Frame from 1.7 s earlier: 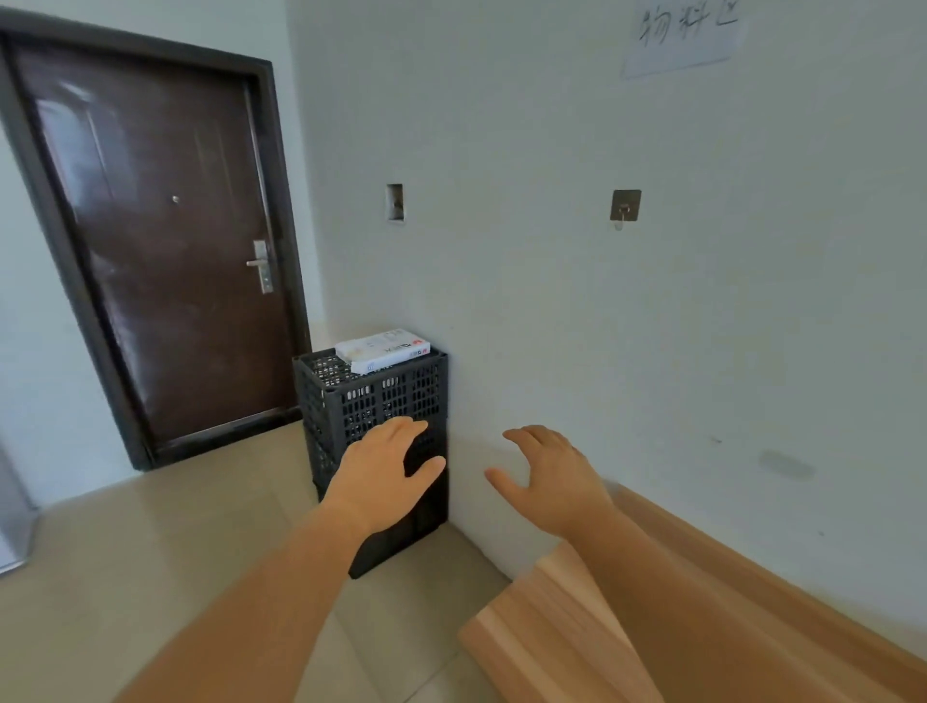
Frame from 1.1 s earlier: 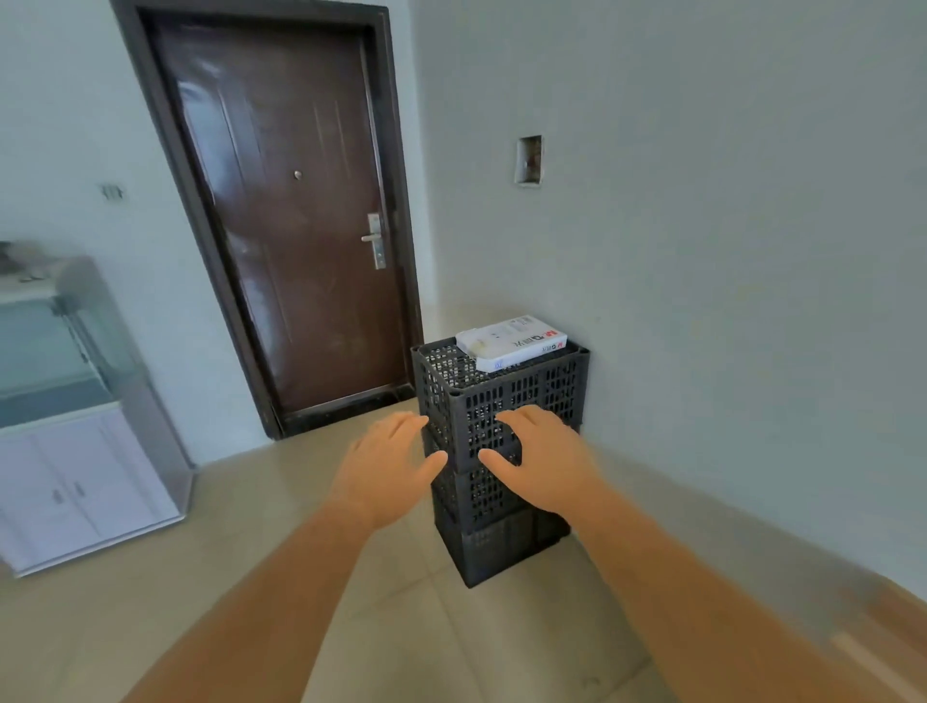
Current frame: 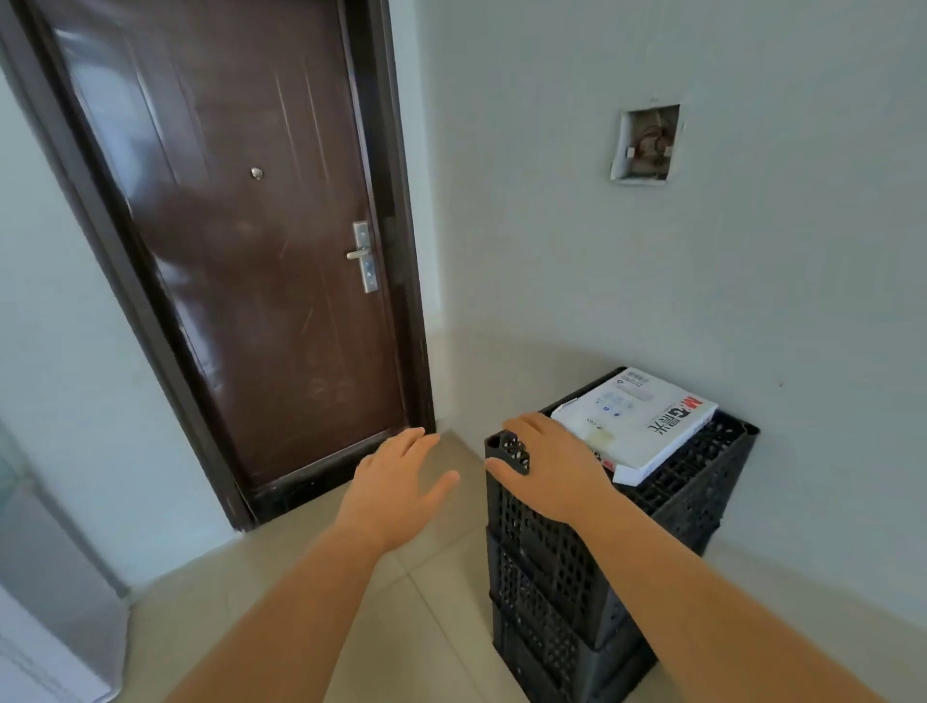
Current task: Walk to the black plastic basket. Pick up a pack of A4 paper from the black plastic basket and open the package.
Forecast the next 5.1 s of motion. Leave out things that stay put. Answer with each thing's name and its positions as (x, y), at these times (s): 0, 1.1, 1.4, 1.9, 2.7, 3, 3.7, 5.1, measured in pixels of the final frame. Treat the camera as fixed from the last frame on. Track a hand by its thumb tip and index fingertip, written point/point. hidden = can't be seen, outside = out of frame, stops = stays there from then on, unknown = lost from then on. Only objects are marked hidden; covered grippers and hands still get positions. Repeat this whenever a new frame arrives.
white M&G A4 paper package: (634, 420) (634, 420) (634, 420) (634, 420) (628, 416) (626, 413) (619, 416) (616, 406)
left hand: (454, 468)/(437, 429) (569, 394)/(581, 379) (586, 400)/(599, 386) (586, 408)/(594, 396) (583, 409)/(594, 399) (581, 411)/(592, 400) (592, 450)/(606, 418) (594, 424)/(598, 423)
right hand: (490, 458)/(504, 425) (586, 409)/(615, 404) (604, 414)/(634, 410) (605, 427)/(623, 426) (611, 431)/(614, 433) (590, 445)/(591, 450) (597, 446)/(610, 444) (595, 428)/(618, 412)

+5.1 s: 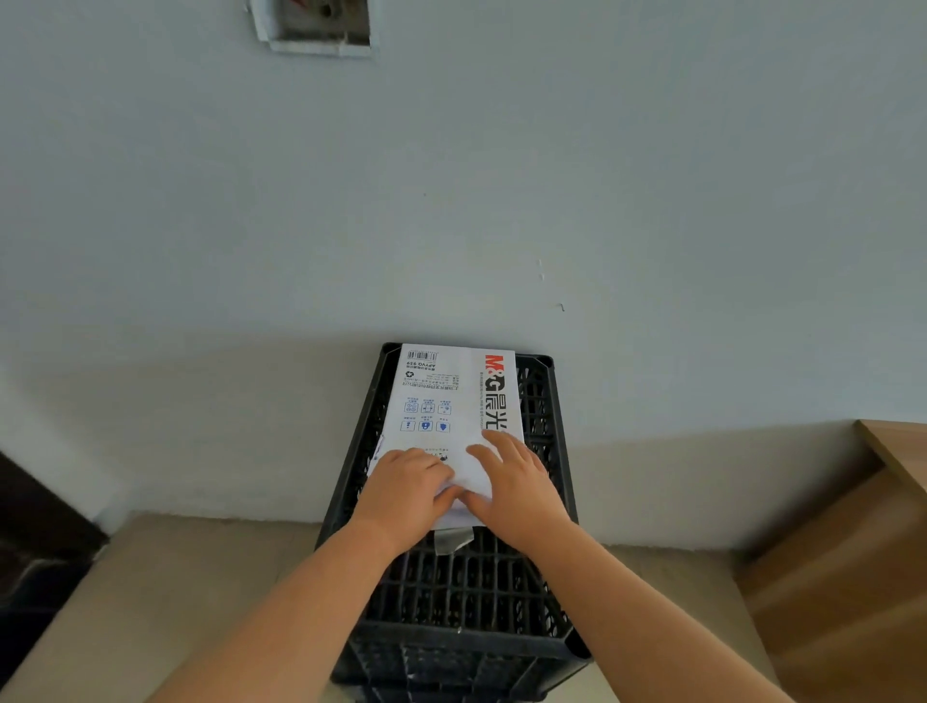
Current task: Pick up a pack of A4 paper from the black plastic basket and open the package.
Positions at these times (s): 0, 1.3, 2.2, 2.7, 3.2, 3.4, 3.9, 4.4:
white A4 paper sheets: hidden (450, 501) (452, 501) (434, 521) (449, 542) (453, 554) (439, 561) (442, 595)
left hand: (461, 486)/(455, 473) (422, 487)/(422, 482) (405, 483)/(427, 471) (378, 591)/(406, 549) (400, 597)/(397, 597) (407, 546)/(397, 516) (372, 557)/(377, 527) (366, 613)/(381, 572)
right hand: (460, 488)/(470, 442) (466, 464)/(477, 423) (464, 466)/(475, 425) (463, 503)/(472, 459) (517, 537)/(524, 514) (515, 542)/(512, 527) (507, 551)/(504, 544) (508, 612)/(511, 589)

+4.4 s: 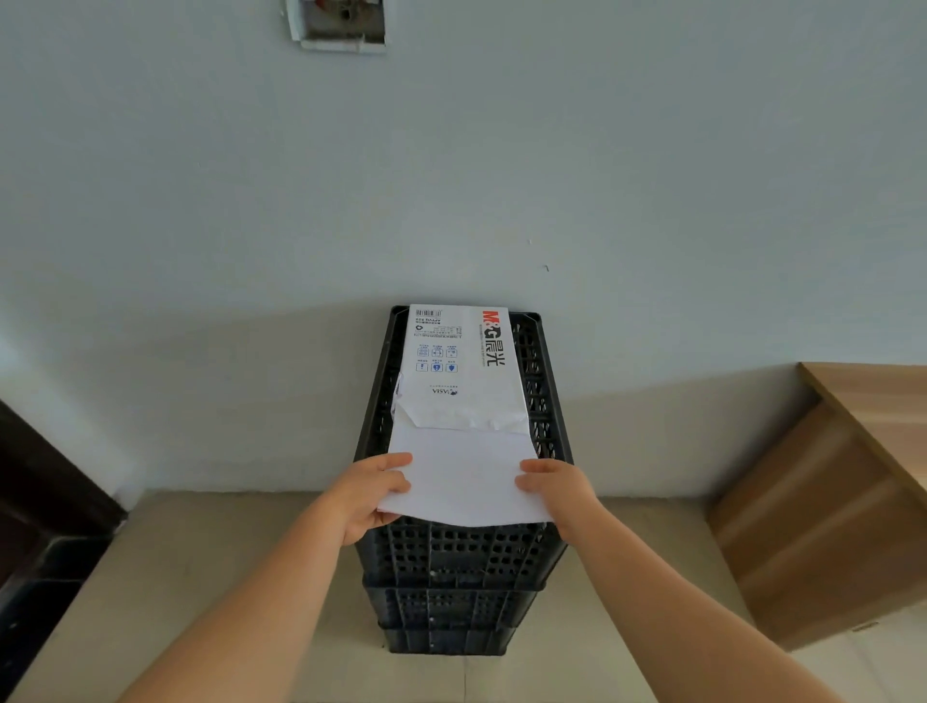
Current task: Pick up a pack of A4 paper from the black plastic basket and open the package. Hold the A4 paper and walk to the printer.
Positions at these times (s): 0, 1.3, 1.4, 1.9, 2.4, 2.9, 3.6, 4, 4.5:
white A4 paper sheets: (463, 474) (554, 450) (581, 453) (920, 378) outside outside outside outside outside
left hand: (407, 485)/(414, 461) (482, 476)/(485, 441) (509, 447)/(512, 410) (785, 417)/(809, 367) outside outside outside outside outside
right hand: (515, 483)/(516, 469) (634, 502)/(639, 448) (657, 476)/(667, 426) outside outside outside outside outside outside

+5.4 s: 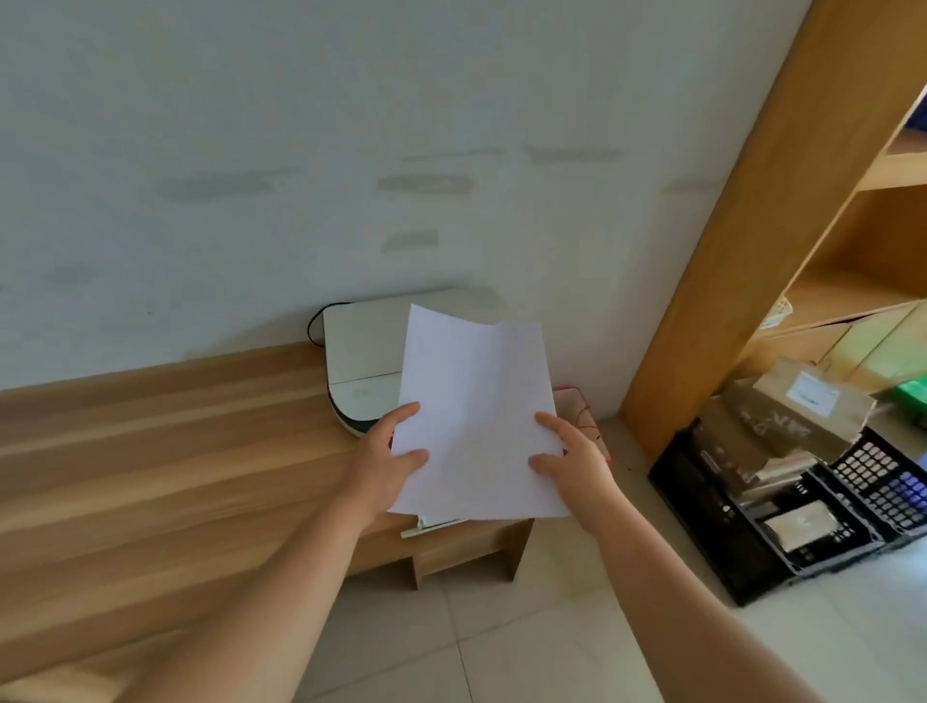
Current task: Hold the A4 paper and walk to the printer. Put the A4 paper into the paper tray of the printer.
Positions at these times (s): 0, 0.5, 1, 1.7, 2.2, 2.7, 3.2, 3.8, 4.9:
white A4 paper sheets: (477, 420) (470, 419) (484, 443) (491, 500) (488, 496) (480, 483) (471, 466) stops
left hand: (426, 451)/(420, 404) (431, 447)/(418, 413) (457, 480)/(438, 449) (465, 539)/(441, 512) (456, 540)/(435, 510) (436, 520)/(427, 502) (420, 504)/(421, 491) (417, 477)/(417, 466) (452, 509)/(458, 463)
right hand: (532, 452)/(537, 411) (518, 426)/(516, 402) (535, 446)/(524, 429) (551, 503)/(533, 491) (550, 505)/(530, 490) (544, 489)/(527, 474) (521, 464)/(510, 453) (513, 444)/(502, 432) (504, 497)/(474, 453)

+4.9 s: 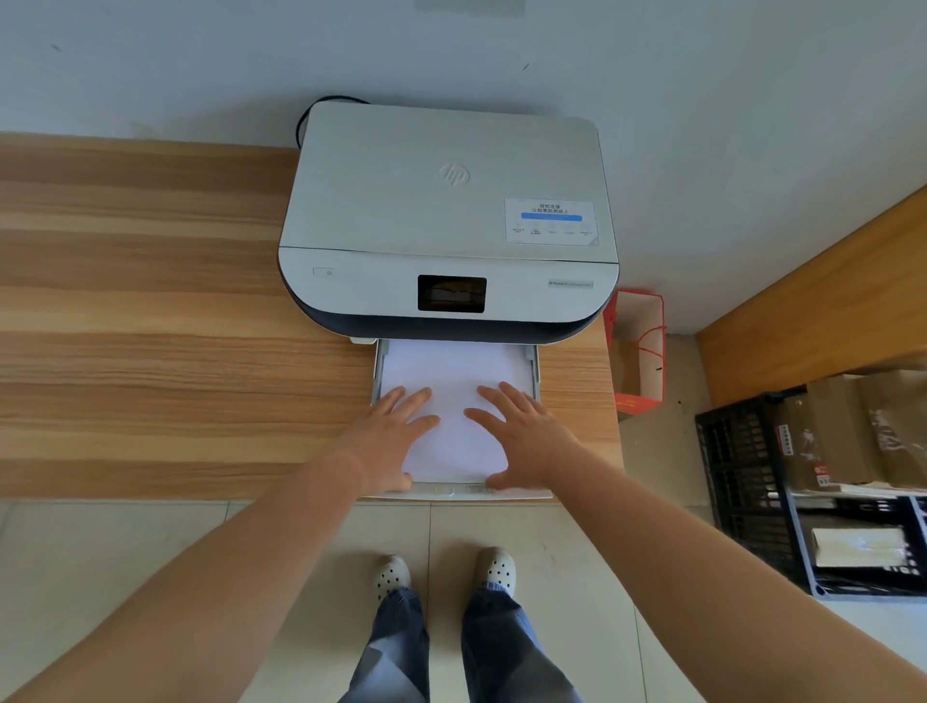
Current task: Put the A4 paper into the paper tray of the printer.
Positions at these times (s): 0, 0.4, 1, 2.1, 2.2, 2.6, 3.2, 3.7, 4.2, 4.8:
left hand: (410, 471)/(440, 410) (415, 474)/(440, 418) (416, 475)/(445, 419) (409, 476)/(450, 431) (409, 476)/(449, 431) (408, 478)/(454, 424) (383, 386)/(366, 407) (377, 381)/(369, 399) stops
right hand: (485, 476)/(467, 402) (483, 479)/(473, 405) (482, 480)/(476, 399) (480, 483)/(469, 402) (481, 483)/(469, 403) (482, 472)/(475, 397) (542, 389)/(544, 406) (544, 389)/(542, 403) stops

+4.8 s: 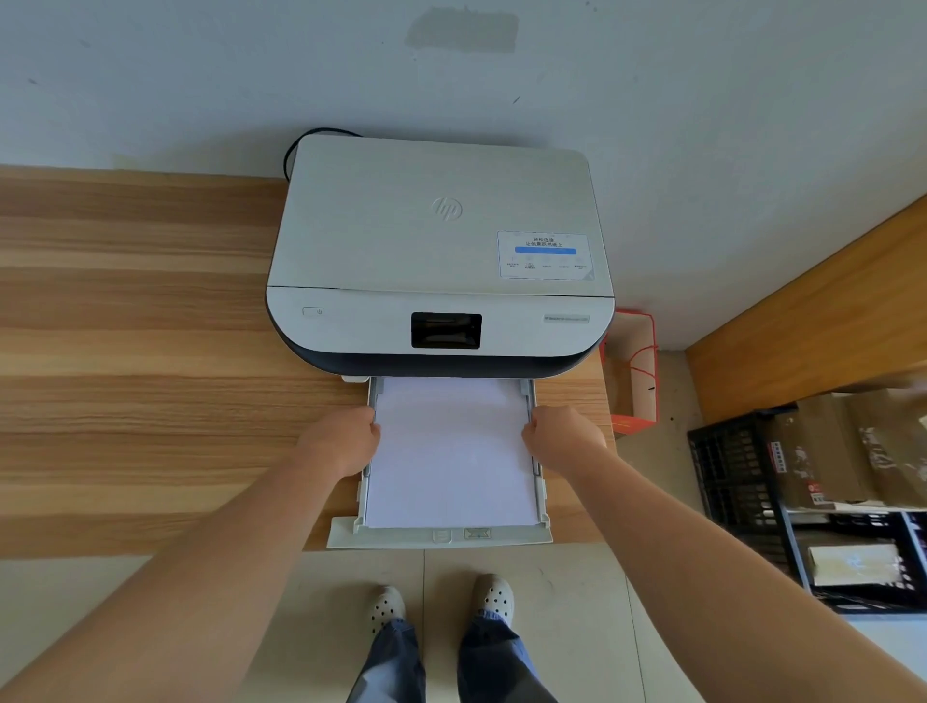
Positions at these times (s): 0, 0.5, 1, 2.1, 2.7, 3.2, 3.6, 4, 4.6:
white A4 paper sheets: (452, 448) (452, 448) (452, 448) (452, 448) (452, 447) (454, 432) (449, 404) (449, 396) (449, 389)
light grey printer paper tray: (452, 462) (452, 462) (452, 462) (452, 462) (452, 459) (454, 446) (450, 420) (449, 411) (449, 398)
left hand: (373, 419)/(368, 437) (375, 419)/(368, 435) (377, 419)/(370, 434) (430, 530)/(416, 488) (423, 548)/(412, 516) (419, 529)/(409, 483) (404, 475)/(399, 422) (399, 441)/(406, 364) (406, 408)/(406, 327)
right hand: (543, 428)/(537, 435) (541, 429)/(535, 436) (546, 432)/(538, 434) (489, 489)/(510, 478) (482, 539)/(481, 489) (482, 514)/(482, 454) (482, 464)/(490, 406) (483, 437)/(486, 365) (489, 408)/(487, 328)

